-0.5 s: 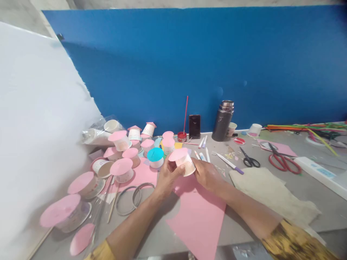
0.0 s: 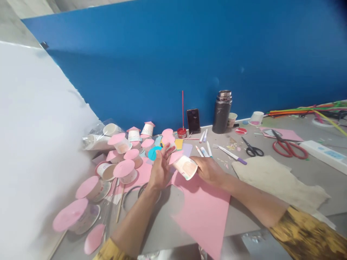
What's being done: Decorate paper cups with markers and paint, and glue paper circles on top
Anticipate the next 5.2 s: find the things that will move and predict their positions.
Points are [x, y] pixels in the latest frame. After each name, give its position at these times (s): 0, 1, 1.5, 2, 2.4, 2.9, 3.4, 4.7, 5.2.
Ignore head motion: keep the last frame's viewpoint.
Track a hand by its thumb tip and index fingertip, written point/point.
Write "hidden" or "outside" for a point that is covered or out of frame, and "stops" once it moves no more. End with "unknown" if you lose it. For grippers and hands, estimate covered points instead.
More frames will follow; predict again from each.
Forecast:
paper cup with pink paper top: [185, 166] [185, 168] [185, 165] [186, 165] [186, 159] [191, 167] [190, 170] [202, 138] [192, 149]
left hand: [158, 148]/[171, 144] [165, 153]/[179, 148] [162, 157]/[180, 149] [170, 163]/[179, 148] [193, 166]/[190, 155] [194, 176]/[194, 165] [192, 180]/[195, 172] [169, 152]/[188, 156] [188, 164]/[190, 167]
right hand: [195, 167]/[190, 168] [192, 169]/[192, 175] [186, 167]/[189, 175] [188, 165]/[191, 175] [194, 162]/[186, 156] [191, 162]/[186, 147] [186, 168]/[182, 161] [207, 143]/[203, 149] [201, 153]/[199, 158]

